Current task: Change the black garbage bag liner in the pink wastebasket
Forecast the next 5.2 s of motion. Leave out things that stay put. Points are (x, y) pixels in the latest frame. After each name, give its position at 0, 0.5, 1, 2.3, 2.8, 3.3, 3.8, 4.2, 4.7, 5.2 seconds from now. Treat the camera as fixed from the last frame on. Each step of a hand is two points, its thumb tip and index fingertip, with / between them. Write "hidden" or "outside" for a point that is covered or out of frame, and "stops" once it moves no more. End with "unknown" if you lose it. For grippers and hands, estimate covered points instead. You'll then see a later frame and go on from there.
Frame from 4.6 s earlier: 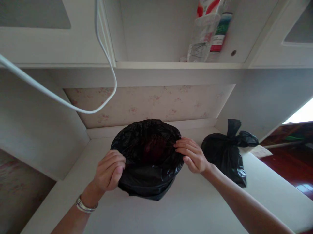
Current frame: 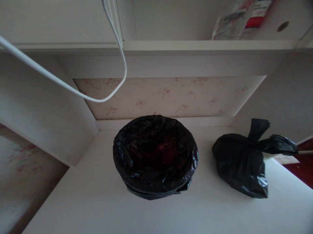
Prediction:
empty black garbage bag: (156, 157) (156, 157) (156, 161) (165, 171) (162, 165) (161, 161) (162, 154) (163, 154) (161, 154) (161, 148)

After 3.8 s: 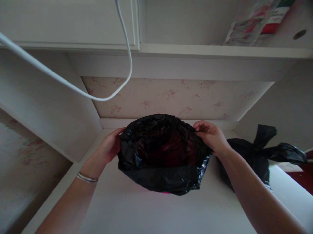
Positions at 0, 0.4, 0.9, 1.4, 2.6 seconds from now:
empty black garbage bag: (165, 155) (166, 155) (164, 155) (164, 149) (163, 147)
left hand: (128, 130)/(132, 130) (136, 126)/(138, 129) (137, 117)/(137, 115) (138, 117)/(144, 119) (127, 136)/(127, 132)
right hand: (191, 133)/(194, 127) (189, 121)/(186, 126) (186, 123)/(187, 117) (183, 121)/(180, 123) (203, 136)/(199, 128)

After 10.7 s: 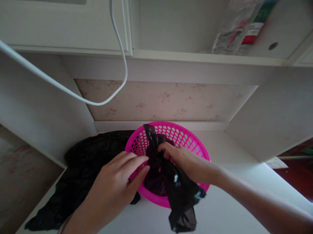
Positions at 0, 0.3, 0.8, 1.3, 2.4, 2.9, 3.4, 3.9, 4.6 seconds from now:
black garbage bag with trash: (167, 175) (161, 174) (157, 166) (161, 169) (160, 152) (164, 154) (169, 190) (167, 172) (168, 169)
left hand: (147, 168)/(150, 163) (157, 162)/(161, 164) (145, 159)/(150, 159) (158, 162)/(164, 158) (104, 133)/(103, 126) (143, 135)/(150, 126) (103, 233)/(117, 231) (115, 170)/(110, 157) (124, 162)/(123, 159)
right hand: (171, 168)/(159, 158) (171, 171)/(161, 158) (179, 163)/(179, 163) (168, 165)/(165, 162) (214, 142)/(210, 134) (194, 149)/(189, 142) (234, 199)/(257, 224) (208, 161)/(207, 162) (197, 134)/(199, 133)

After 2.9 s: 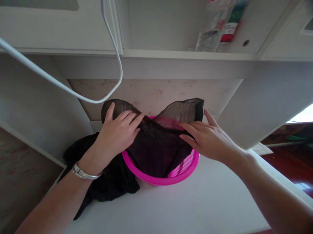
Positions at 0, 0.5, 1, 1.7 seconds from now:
black garbage bag with trash: (157, 143) (162, 172) (162, 160) (163, 157)
left hand: (138, 128)/(144, 119) (107, 212)/(119, 208) (114, 160)/(109, 151) (123, 153)/(121, 150)
right hand: (184, 137)/(180, 131) (215, 173)/(232, 188) (197, 147)/(197, 149) (188, 125)/(190, 124)

